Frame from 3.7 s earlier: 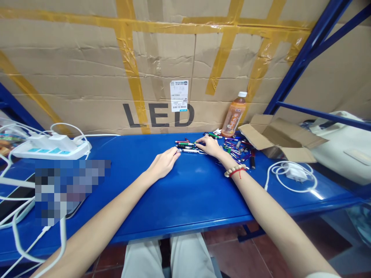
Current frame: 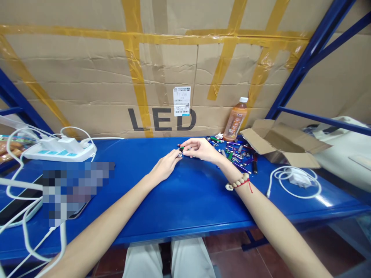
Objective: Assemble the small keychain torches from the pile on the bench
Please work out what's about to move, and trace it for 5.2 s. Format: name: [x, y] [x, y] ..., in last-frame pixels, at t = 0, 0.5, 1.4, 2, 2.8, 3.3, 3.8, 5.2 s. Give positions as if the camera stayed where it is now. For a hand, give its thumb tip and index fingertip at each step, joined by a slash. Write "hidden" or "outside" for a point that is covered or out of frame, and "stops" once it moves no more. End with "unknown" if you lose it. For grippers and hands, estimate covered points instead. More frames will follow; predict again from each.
left hand: [181, 157]/[182, 159] [181, 157]/[183, 158] [177, 155]/[177, 151] [179, 155]/[181, 154] [177, 153]/[179, 153] [176, 153]/[180, 152] [178, 154]/[182, 152] [179, 159]/[180, 161]
right hand: [183, 153]/[180, 147] [179, 154]/[178, 151] [212, 147]/[213, 145] [193, 141]/[200, 143] [180, 151]/[180, 152] [180, 153]/[179, 152] [181, 152]/[180, 152] [180, 158]/[185, 160]

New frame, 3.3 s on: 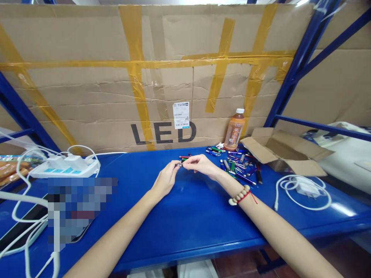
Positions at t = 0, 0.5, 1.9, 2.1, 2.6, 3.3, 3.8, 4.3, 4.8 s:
small blue keychain torch barrel: [179, 164] [181, 164] [181, 171] [180, 169] [181, 168] [183, 167] [183, 172] stops
left hand: [178, 166]/[182, 165] [180, 168]/[184, 165] [181, 172]/[183, 174] [180, 171]/[181, 172] [181, 168]/[185, 164] [182, 170]/[187, 169] [182, 173]/[187, 174] [183, 174]/[185, 176] [183, 173]/[183, 175]
right hand: [182, 166]/[181, 165] [183, 165]/[182, 165] [182, 171]/[187, 173] [181, 168]/[185, 171] [180, 164]/[185, 169] [185, 171]/[184, 167] [185, 173]/[187, 173] stops

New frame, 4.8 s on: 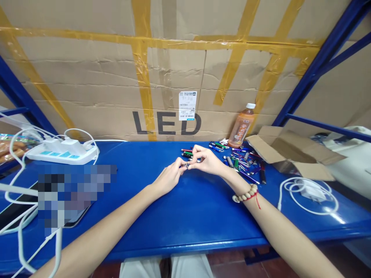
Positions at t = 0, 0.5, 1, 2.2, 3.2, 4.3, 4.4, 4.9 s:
left hand: [184, 167]/[185, 169] [184, 165]/[185, 166] [185, 164]/[187, 165] [183, 165]/[188, 164] [185, 165]/[188, 170] [186, 167]/[187, 164] [185, 167]/[187, 163] [186, 166]/[190, 161]

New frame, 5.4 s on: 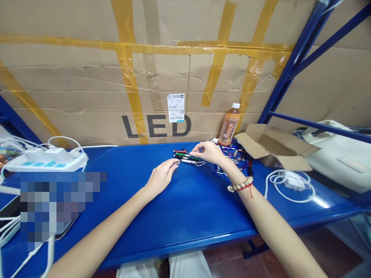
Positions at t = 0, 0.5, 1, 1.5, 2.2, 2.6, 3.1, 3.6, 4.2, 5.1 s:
small silver torch cap: hidden [179, 164] [177, 164] [177, 167] [179, 168] [179, 167] [178, 166] [181, 166] [188, 178] [182, 169]
left hand: [176, 165]/[180, 163] [175, 165]/[178, 168] stops
right hand: [189, 154]/[191, 155] [179, 164]/[176, 161] [179, 164]/[176, 165] [177, 169]/[180, 171] [177, 170]/[185, 171] [178, 169]/[185, 169] [178, 167]/[183, 168] [181, 170]/[183, 166] [187, 176]/[186, 169] [181, 164]/[181, 165]

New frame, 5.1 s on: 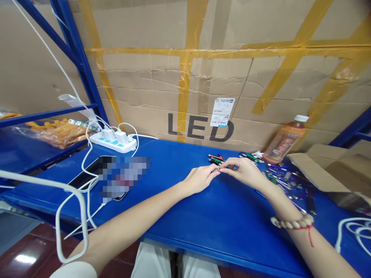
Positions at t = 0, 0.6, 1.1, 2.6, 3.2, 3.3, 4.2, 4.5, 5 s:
small silver torch cap: [222, 175] [219, 167] [220, 171] [221, 174] [219, 173] [220, 172] [217, 169] stops
right hand: [220, 169]/[220, 170] [220, 165]/[220, 166] [220, 170]/[220, 170] [221, 177]/[224, 176] [218, 175]/[222, 175] [219, 174]/[222, 174] [216, 171]/[218, 172] [216, 169]/[219, 172] [218, 167]/[218, 168]

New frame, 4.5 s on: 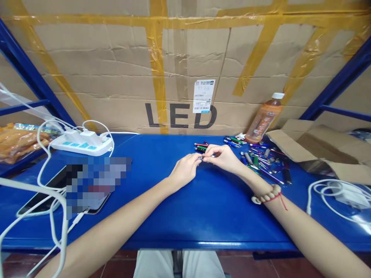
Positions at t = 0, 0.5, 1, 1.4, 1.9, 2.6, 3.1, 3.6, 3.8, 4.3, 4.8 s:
small blue keychain torch barrel: [201, 158] [202, 156] [201, 158] [201, 156] [198, 153] [197, 152] [195, 149] [196, 149] stops
left hand: [199, 160]/[202, 161] [201, 158]/[204, 156] [200, 159]/[203, 161] [199, 159]/[203, 159] [197, 155]/[200, 152] [197, 154]/[201, 150] [194, 151]/[197, 148] [196, 152]/[198, 150] [197, 152]/[199, 151] [198, 153]/[199, 152] [199, 154]/[200, 154]
right hand: [202, 159]/[205, 161] [203, 157]/[204, 157] [203, 160]/[205, 160] [201, 158]/[206, 160] [199, 152]/[201, 156] [200, 151]/[201, 157] [227, 142]/[225, 142] [252, 153]/[250, 150] [240, 166]/[237, 162] [245, 170]/[238, 168] [230, 157]/[226, 150]

